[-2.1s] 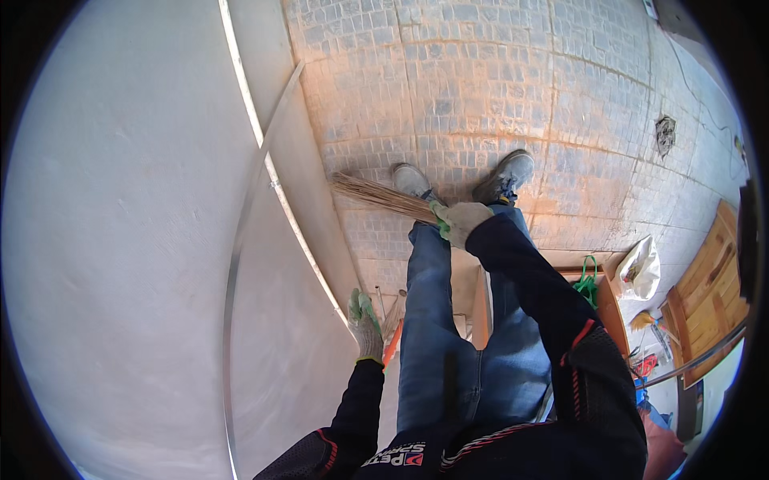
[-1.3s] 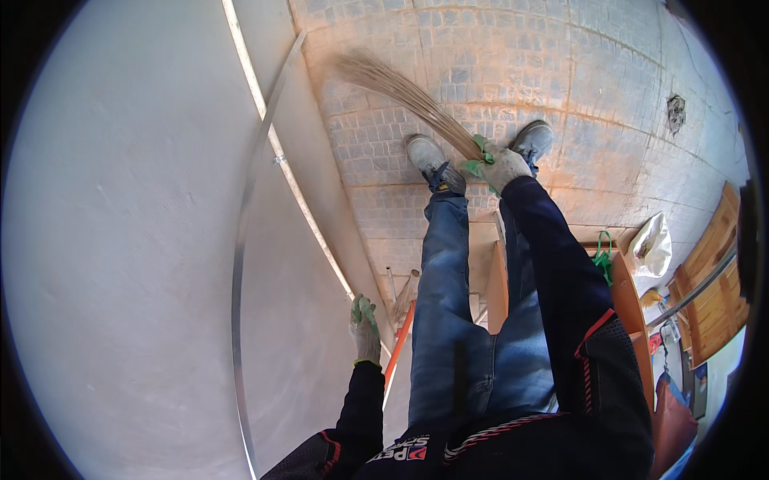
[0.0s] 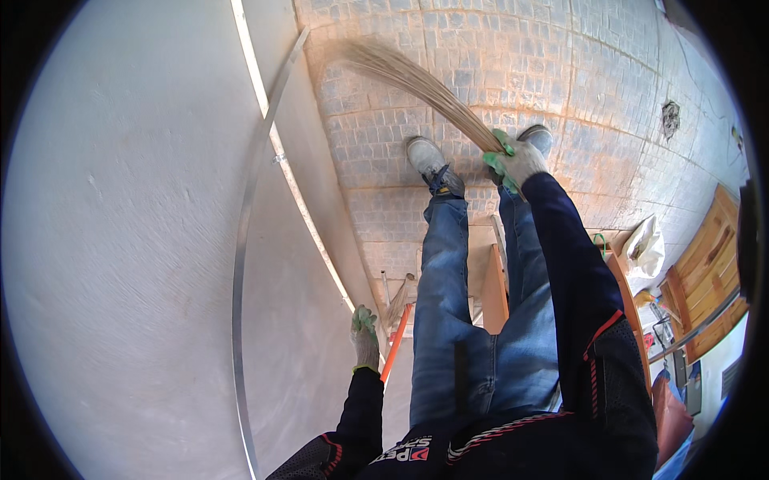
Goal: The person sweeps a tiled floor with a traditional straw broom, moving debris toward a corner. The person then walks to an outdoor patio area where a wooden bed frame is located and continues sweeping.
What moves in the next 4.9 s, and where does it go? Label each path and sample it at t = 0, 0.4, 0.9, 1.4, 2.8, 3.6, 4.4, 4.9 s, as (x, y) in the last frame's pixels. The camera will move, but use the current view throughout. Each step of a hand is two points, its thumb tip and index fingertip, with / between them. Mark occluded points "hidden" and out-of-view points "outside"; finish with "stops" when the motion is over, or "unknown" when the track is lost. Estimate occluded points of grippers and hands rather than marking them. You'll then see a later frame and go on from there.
straw broom: (433, 92) (406, 122) (417, 136) (439, 126) (416, 115) (469, 150) (621, 138) (622, 180)
left hand: (362, 312)/(362, 306) (363, 313)/(365, 307) (367, 311)/(367, 306) (363, 303)/(364, 296) (454, 148)/(444, 148) (472, 215)/(478, 213) (533, 182)/(539, 165) (586, 253)/(578, 241)
right hand: (486, 156)/(495, 131) (460, 171)/(462, 147) (482, 206)/(488, 171) (480, 220)/(494, 190) (601, 244)/(562, 232) (538, 234)/(512, 235) (583, 302)/(602, 249) (572, 329)/(584, 278)

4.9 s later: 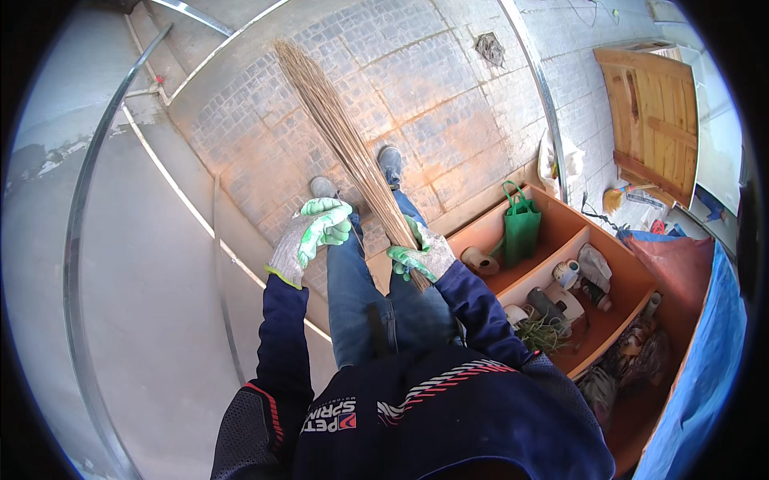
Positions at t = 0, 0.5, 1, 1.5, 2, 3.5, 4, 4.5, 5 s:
straw broom: (353, 158) (383, 164) (392, 153) (388, 145) (386, 150) (296, 200) (268, 241) (278, 248) (281, 238)
left hand: (340, 210)/(344, 208) (315, 202)/(323, 190) (344, 159)/(352, 149) (351, 149)/(354, 142) (387, 182)/(387, 177) (332, 224)/(323, 221) (300, 254)/(297, 256) (308, 263)/(308, 265) (313, 247)/(313, 251)
right hand: (392, 254)/(391, 221) (427, 241)/(414, 232) (438, 236)/(426, 219) (432, 229)/(422, 214) (429, 214)/(417, 204) (366, 246)/(355, 230) (425, 219)/(427, 218) (431, 216)/(428, 219) (416, 217)/(419, 221)

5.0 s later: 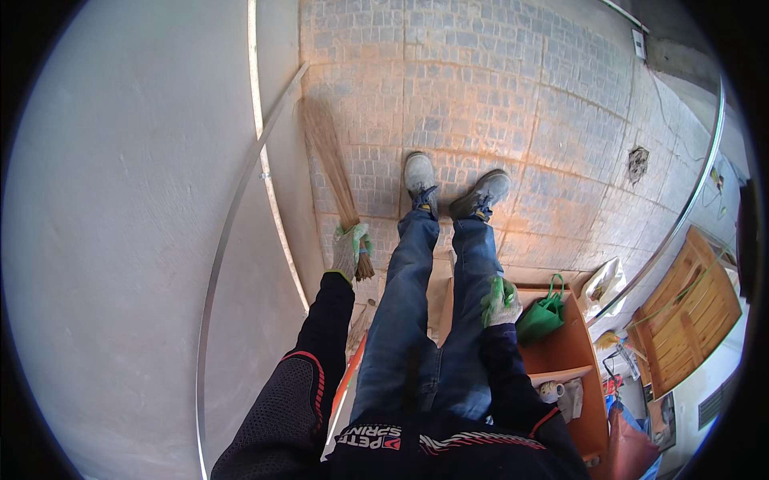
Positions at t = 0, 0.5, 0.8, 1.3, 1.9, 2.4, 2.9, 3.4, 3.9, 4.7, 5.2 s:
straw broom: (339, 188) (491, 191) (449, 150) (382, 139) (402, 20) (412, 114) (372, 54) (432, 70) (390, 125) (403, 107) (369, 150)
long thin metal strip: (221, 245) (221, 245) (252, 155) (227, 191) (236, 201) (240, 201) (230, 194) (233, 193) (235, 189) (239, 187) (238, 177)
left hand: (369, 226)/(366, 228) (451, 312)/(452, 275) (259, 193)/(246, 161) (232, 211)/(225, 192) (237, 217)/(229, 203) (237, 214)/(230, 205) (233, 211)/(226, 200) (236, 210)/(227, 202) (234, 209)/(225, 203) (235, 203)/(225, 200) (234, 191)/(226, 195)
right hand: (498, 277)/(493, 278) (472, 261)/(472, 247) (492, 228)/(507, 191) (421, 171)/(426, 150) (427, 79)/(438, 52) (466, 127)/(446, 111) (411, 91)/(406, 71) (471, 124)/(464, 93) (454, 151)/(435, 126) (454, 165)/(446, 135) (413, 178)/(407, 163)

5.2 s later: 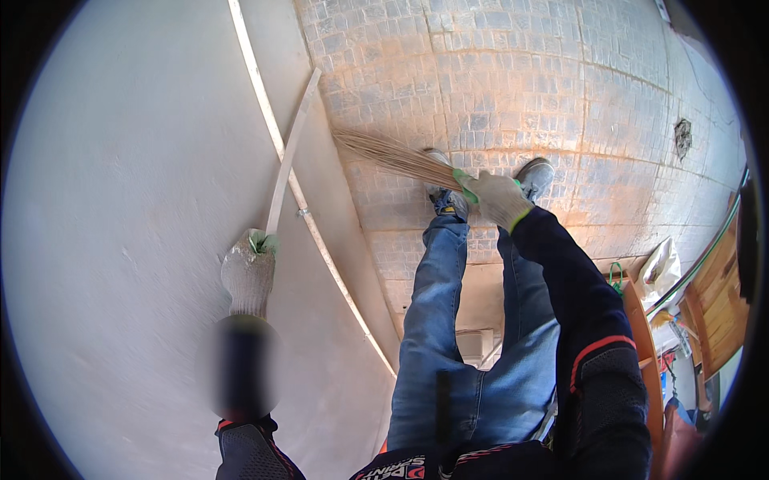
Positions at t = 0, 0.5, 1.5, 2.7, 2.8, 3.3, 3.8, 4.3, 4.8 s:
straw broom: (416, 166) (483, 194) (382, 240) (449, 225) (458, 224) (447, 231) (429, 228) (391, 239) (401, 228)
long thin metal strip: (273, 218) (283, 212) (265, 284) stops
left hand: (271, 241)/(263, 246) (286, 238)/(271, 222) (403, 253)/(393, 249) (454, 242)/(456, 243) (470, 245)/(469, 243) (457, 251)/(453, 245) (440, 251)/(433, 249) (418, 256)/(411, 251) (420, 252)/(405, 243)
right hand: (471, 192)/(461, 174) (548, 261)/(547, 214) (558, 328)/(549, 310) (581, 304)/(558, 302) (583, 306)/(559, 304) (583, 303)/(559, 302) (585, 304)/(562, 302) (584, 305)/(561, 303) (591, 297)/(565, 296)

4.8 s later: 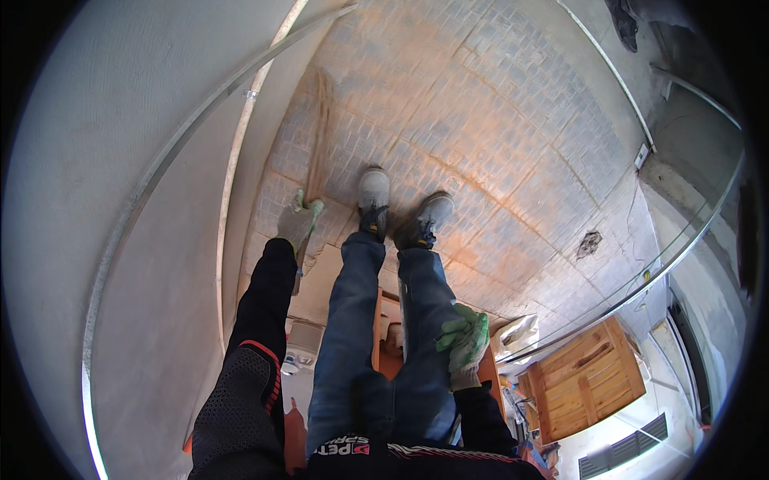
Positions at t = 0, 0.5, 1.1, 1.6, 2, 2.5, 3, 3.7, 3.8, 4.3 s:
straw broom: (315, 178) (334, 167) (367, 180) (383, 148) (380, 135) (430, 160) (427, 164) (389, 160) (340, 136) (370, 192)
left hand: (322, 210)/(307, 195) (327, 200)/(312, 182) (338, 211)/(324, 183) (362, 186)/(346, 163) (364, 168)/(346, 142) (398, 191)/(384, 163) (401, 191)/(384, 168) (382, 186)/(368, 167) (357, 153)/(344, 148) (367, 215)/(359, 217)
right hand: (485, 316)/(455, 309) (482, 318)/(453, 311) (479, 320)/(451, 312) (476, 323)/(448, 315) (475, 325)/(446, 316) (473, 325)/(447, 316) (470, 327)/(442, 318) (458, 332)/(429, 323) (460, 335)/(433, 326) (462, 326)/(435, 320)

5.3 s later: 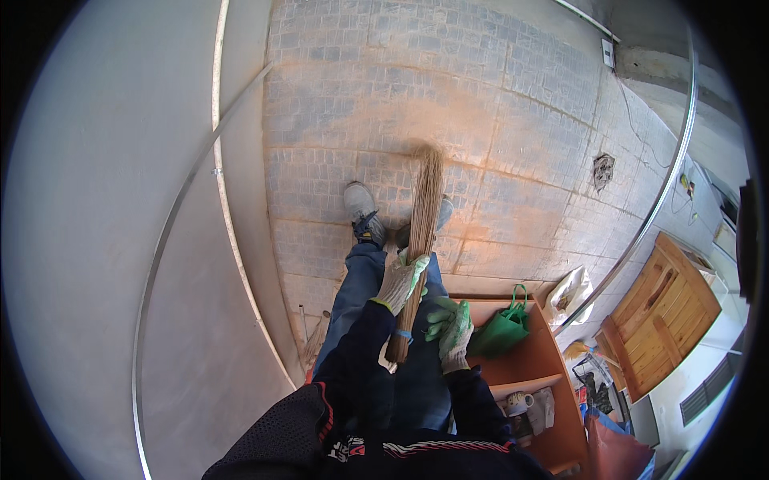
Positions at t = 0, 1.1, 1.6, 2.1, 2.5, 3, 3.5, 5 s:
straw broom: (419, 246) (415, 176) (421, 169) (369, 133) (374, 201) (397, 227) (368, 243) (495, 254)
left hand: (424, 260)/(420, 259) (416, 183)/(405, 184) (428, 181)/(413, 180) (394, 140)/(382, 142) (383, 214)/(375, 219) (396, 241)/(390, 249) (367, 248)/(364, 258) (266, 280)/(266, 265)
right hand: (465, 302)/(438, 302) (463, 307)/(436, 306) (460, 310)/(434, 307) (460, 312)/(434, 308) (457, 312)/(432, 308) (456, 311)/(429, 309) (414, 307)/(393, 303) (478, 296)/(475, 295)

